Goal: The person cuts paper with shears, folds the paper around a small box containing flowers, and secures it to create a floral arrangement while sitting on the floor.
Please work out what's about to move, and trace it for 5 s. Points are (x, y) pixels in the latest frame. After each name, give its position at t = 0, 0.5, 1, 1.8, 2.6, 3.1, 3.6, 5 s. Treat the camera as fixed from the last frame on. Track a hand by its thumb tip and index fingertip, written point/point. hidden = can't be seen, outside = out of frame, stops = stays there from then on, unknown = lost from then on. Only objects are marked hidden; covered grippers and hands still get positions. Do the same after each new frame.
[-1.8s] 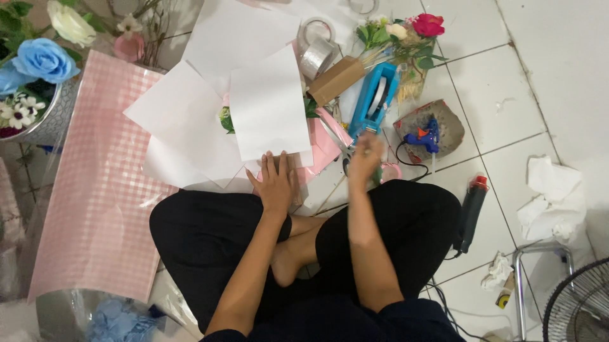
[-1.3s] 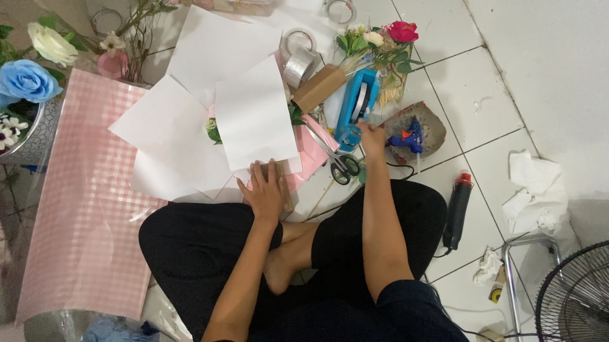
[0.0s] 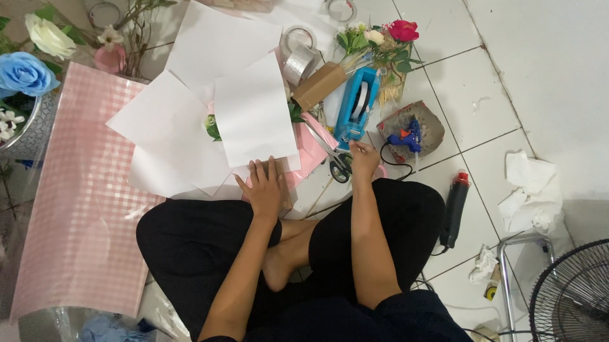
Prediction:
left hand: (279, 175)/(271, 158) (281, 175)/(271, 157) (279, 172)/(270, 157) (277, 177)/(271, 171) (276, 175)/(265, 156) (277, 175)/(266, 157) (277, 176)/(267, 156) (269, 179)/(266, 163)
right hand: (352, 140)/(355, 142) (350, 149)/(351, 149) (270, 152)/(251, 149) (281, 155)/(249, 155) (274, 152)/(250, 159) (271, 154)/(251, 158) (278, 161)/(263, 142) (279, 180)/(267, 159)

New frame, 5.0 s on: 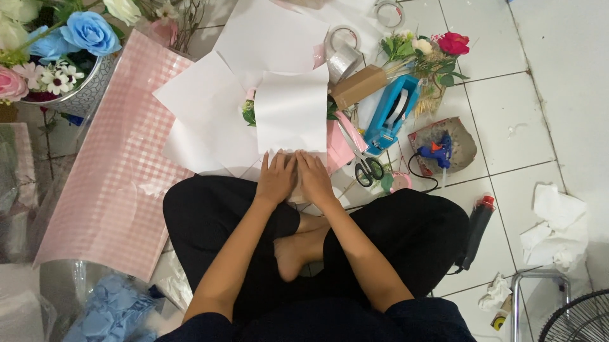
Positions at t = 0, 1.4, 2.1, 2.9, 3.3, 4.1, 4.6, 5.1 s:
left hand: (296, 173)/(295, 157) (269, 164)/(274, 154) (303, 178)/(300, 157) (276, 150)/(275, 156) (276, 150)/(274, 156) (280, 152)/(277, 157) (282, 152)/(261, 153) (282, 153)/(281, 150)
right hand: (306, 176)/(298, 153) (305, 178)/(298, 158) (320, 157)/(323, 151) (287, 180)/(292, 156) (286, 182)/(292, 154) (326, 160)/(335, 146) (393, 126)/(392, 131) (388, 141)/(386, 142)

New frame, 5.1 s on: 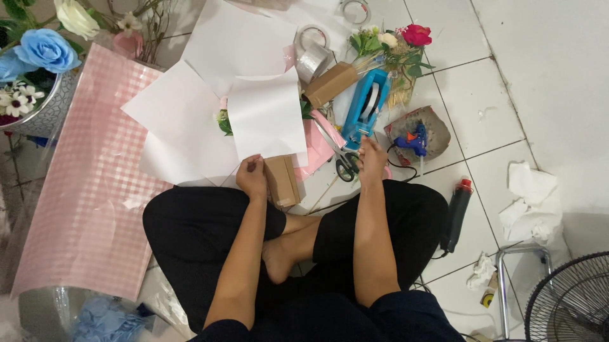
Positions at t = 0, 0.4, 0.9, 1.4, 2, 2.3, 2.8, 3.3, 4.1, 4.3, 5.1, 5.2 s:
left hand: (260, 159)/(259, 156) (256, 158)/(255, 156) (258, 162)/(254, 159) (258, 163)/(256, 160) (257, 160)/(254, 159) (255, 163)/(252, 158) (256, 166)/(253, 159) (258, 168)/(251, 158) (254, 174)/(236, 167) (289, 185)/(277, 162) (296, 194)/(289, 164) (295, 194)/(288, 165)
right hand: (363, 137)/(361, 139) (356, 139)/(354, 148) (264, 157)/(255, 167) (262, 156)/(252, 164) (259, 157)/(251, 164) (263, 157)/(247, 146) (265, 158)/(266, 145) (273, 159)/(269, 158) (286, 177)/(284, 169) (294, 179)/(292, 169) (291, 157)/(293, 153) (294, 155)/(302, 152)

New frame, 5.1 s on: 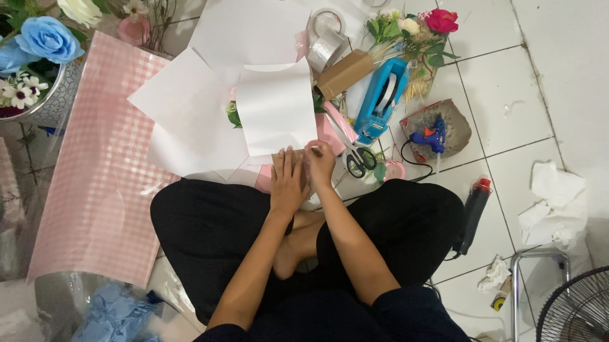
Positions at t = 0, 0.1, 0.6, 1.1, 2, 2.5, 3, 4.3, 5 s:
left hand: (309, 185)/(303, 154) (308, 184)/(302, 154) (307, 183)/(301, 153) (308, 183)/(303, 152) (308, 184)/(301, 151) (305, 184)/(296, 151) (304, 181)/(298, 150) (304, 181)/(295, 163) (302, 180)/(297, 159)
right hand: (305, 146)/(307, 142) (308, 143)/(316, 140) (307, 141)/(324, 135) (298, 140)/(301, 147) (299, 141)/(302, 145) (386, 133)/(407, 126) (376, 133)/(372, 133) (299, 153)/(296, 152) (304, 154)/(307, 154)

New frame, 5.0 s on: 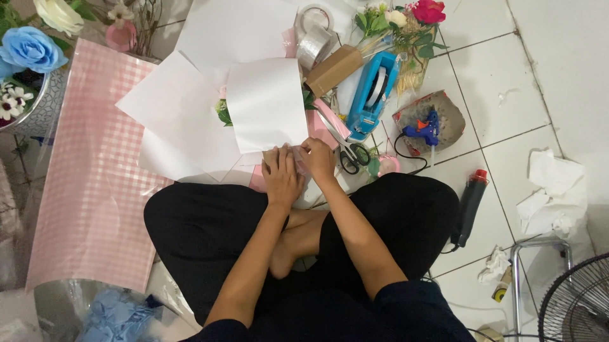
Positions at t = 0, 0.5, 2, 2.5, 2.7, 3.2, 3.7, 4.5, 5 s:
small cardboard box with flowers: (281, 166) (280, 167) (278, 167) (279, 166) (280, 166) (296, 144) (285, 155) (279, 158) (282, 166)
small white and pink gingham paper sheet: (267, 105) (267, 106) (263, 109) (264, 106) (265, 107) (233, 39) (258, 82) (262, 88) (261, 96)
left hand: (299, 174)/(292, 153) (300, 175)/(293, 151) (301, 173)/(291, 153) (298, 174)/(291, 154) (297, 171)/(284, 151) (286, 151)/(281, 133) (290, 161)/(272, 157) (274, 162)/(258, 149) (267, 153)/(257, 160)
right hand: (299, 148)/(302, 149) (300, 148)/(301, 148) (298, 139)/(305, 128) (302, 139)/(305, 137) (303, 140)/(304, 141) (291, 160)/(303, 131) (283, 176)/(288, 144) (274, 174)/(295, 136) (281, 163)/(292, 145)

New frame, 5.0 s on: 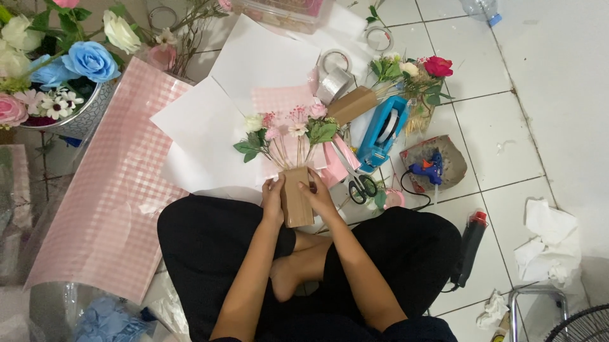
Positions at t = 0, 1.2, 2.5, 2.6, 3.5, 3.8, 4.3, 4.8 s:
small white and pink gingham paper sheet: (285, 119) (272, 117) (246, 134) (248, 130) (284, 109) (289, 108) (293, 109) (308, 112)
left hand: (284, 171)/(271, 177) (277, 176)/(273, 180) (300, 177)/(292, 157) (299, 178)/(292, 158) (280, 162)/(274, 162) (282, 165)/(278, 166) (296, 161)/(273, 155) (294, 165)/(279, 163)
right hand: (297, 181)/(308, 167) (299, 178)/(307, 171) (299, 179)/(298, 168) (300, 179)/(298, 169) (306, 158)/(307, 160) (306, 160)/(309, 166) (308, 160)/(309, 162) (303, 156)/(308, 153)

